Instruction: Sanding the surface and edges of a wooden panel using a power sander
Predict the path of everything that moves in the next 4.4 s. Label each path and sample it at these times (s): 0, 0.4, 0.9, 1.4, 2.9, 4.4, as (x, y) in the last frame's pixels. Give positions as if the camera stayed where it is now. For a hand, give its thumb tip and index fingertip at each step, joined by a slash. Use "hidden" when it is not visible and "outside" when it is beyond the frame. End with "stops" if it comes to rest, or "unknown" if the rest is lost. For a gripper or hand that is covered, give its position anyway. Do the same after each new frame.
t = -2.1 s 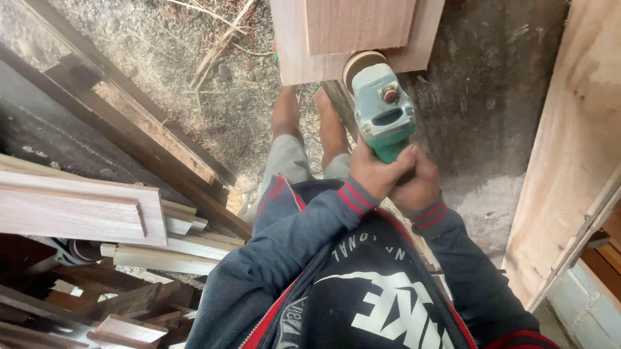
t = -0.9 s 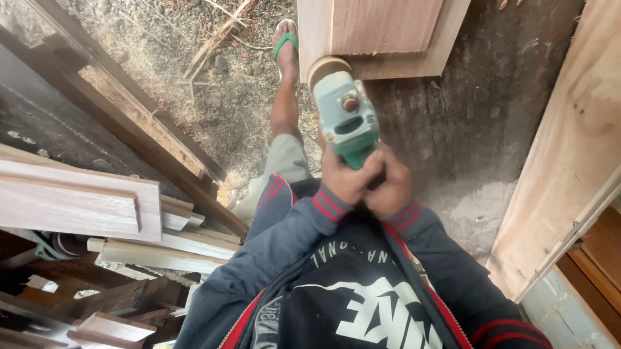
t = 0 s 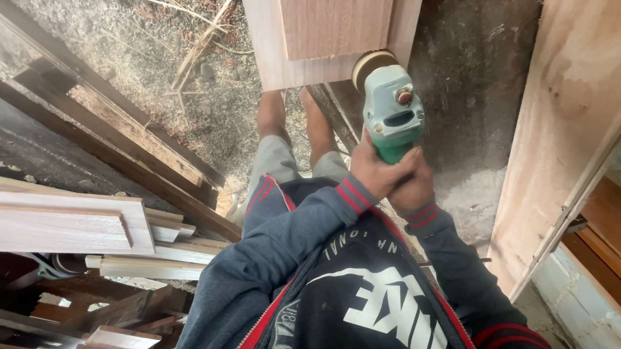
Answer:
green power sander: (392, 111) (416, 111) (306, 122) (372, 110) (341, 113) (377, 111)
left hand: (418, 153)/(387, 129) (432, 159)/(403, 134) (342, 157)/(319, 134) (402, 152)/(375, 125) (380, 154)/(363, 135) (402, 154)/(374, 123)
right hand: (417, 141)/(391, 140) (417, 154)/(412, 152) (320, 178)/(330, 148) (378, 151)/(375, 152) (376, 145)/(362, 143) (376, 161)/(382, 161)

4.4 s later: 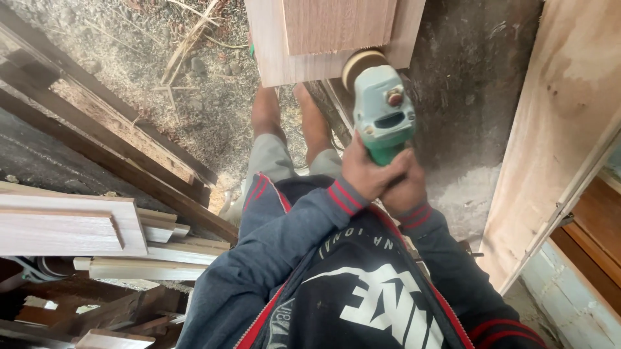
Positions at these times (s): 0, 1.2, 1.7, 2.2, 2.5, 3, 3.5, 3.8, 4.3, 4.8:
green power sander: (384, 111) (543, 242) (509, 282) (482, 314) (513, 299) (495, 201) (443, 176) (459, 190) (446, 221) (374, 216)
raised wooden panel with one curved end: (336, 35) hidden (342, 4) outside outside (345, 19) (347, 27) (357, 74) (367, 112) (363, 138)
right hand: (381, 161)/(387, 160) (477, 267)/(480, 260) unknown

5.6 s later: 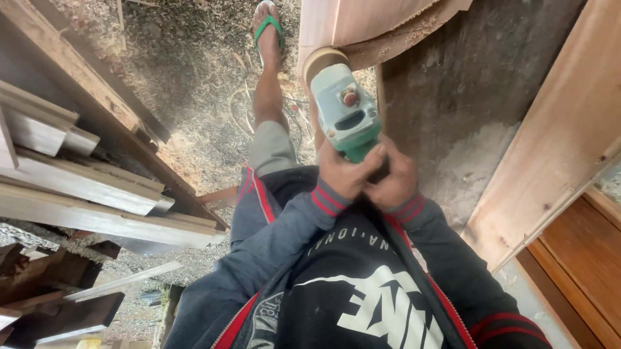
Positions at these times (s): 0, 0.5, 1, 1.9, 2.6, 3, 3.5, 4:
green power sander: (344, 111) (390, 107) (366, 112) (440, 85) (484, 68) (414, 88) (422, 93) (362, 108)
left hand: (386, 150)/(361, 125) (420, 152)/(391, 126) (408, 150)/(384, 126) (476, 131)/(441, 99) (512, 118)/(469, 94) (466, 126)/(445, 109) (461, 134)/(429, 109) (418, 139)/(401, 119)
right hand: (354, 172)/(371, 136) (387, 163)/(401, 148) (377, 168)/(391, 146) (419, 149)/(431, 136) (432, 142)/(449, 133) (417, 152)/(435, 131) (415, 156)/(429, 144) (380, 167)/(397, 125)

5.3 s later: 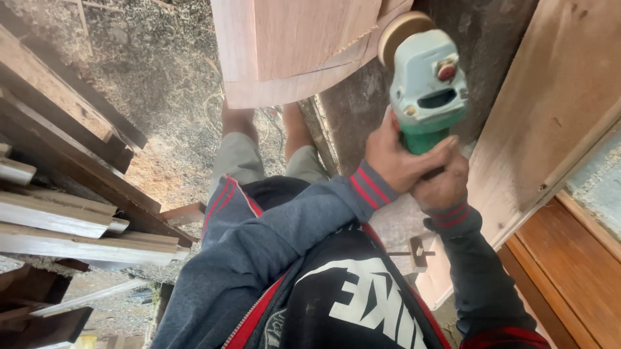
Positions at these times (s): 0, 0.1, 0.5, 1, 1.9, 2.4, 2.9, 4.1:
green power sander: (427, 89) (408, 100) (379, 109) (413, 102) (371, 118) (412, 104) (302, 145) (338, 133)
left hand: (451, 147)/(414, 115) (441, 153)/(407, 125) (424, 152)/(398, 128) (447, 155)/(414, 124) (443, 150)/(416, 117) (440, 154)/(411, 122) (351, 180)/(337, 159) (366, 176)/(356, 149)
right hand: (413, 152)/(426, 144) (403, 163)/(412, 156) (395, 160)/(402, 151) (420, 148)/(416, 153) (404, 157)/(402, 156) (424, 150)/(416, 145) (331, 176)/(325, 155) (358, 170)/(355, 163)

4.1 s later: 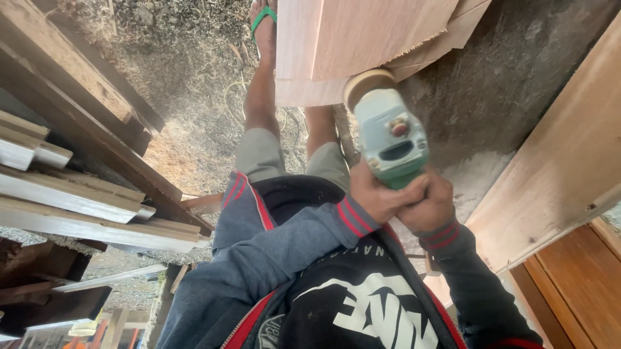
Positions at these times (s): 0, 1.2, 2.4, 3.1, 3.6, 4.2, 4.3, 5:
green power sander: (391, 138) (474, 95) (458, 107) (440, 130) (402, 133) (491, 112) (466, 119) (499, 104)
left hand: (421, 185)/(409, 155) (518, 157)/(488, 120) (503, 163)/(475, 129) (492, 174)/(462, 142) (454, 176)/(437, 142) (515, 171)/(483, 127) (509, 172)/(480, 135) (530, 169)/(495, 126)
right hand: (408, 177)/(404, 169) (498, 154)/(482, 164) (491, 151)/(469, 157) (444, 178)/(446, 173) (441, 164)/(437, 139) (447, 173)/(447, 167) (438, 180)/(448, 175) (462, 179)/(476, 156)

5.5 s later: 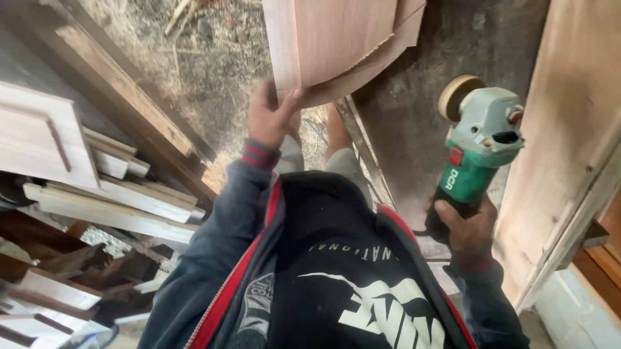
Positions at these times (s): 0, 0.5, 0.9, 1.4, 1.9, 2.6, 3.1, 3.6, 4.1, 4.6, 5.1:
green power sander: (477, 150) (512, 273) (454, 299) (471, 279) (496, 268) (474, 321) (488, 323) (418, 314) (341, 150) (345, 153) (348, 124)
raised wooden panel with one curved end: (342, 44) (301, 13) (239, 30) (171, 130) hidden outside hidden (382, 41) (417, 29) (421, 37) (435, 29)
left hand: (298, 94)/(279, 78) (264, 126)/(261, 124) (199, 157)/(195, 153) (188, 274)/(181, 274) unknown
right hand: (439, 203)/(438, 197) (438, 306)/(444, 284) (391, 329)/(409, 313) (408, 314)/(433, 300) (442, 295)/(455, 283) (412, 335)/(419, 317) (423, 327)/(432, 318) (363, 310)/(373, 302) (277, 168)/(306, 168) (289, 170)/(315, 170) (293, 142)/(327, 141)

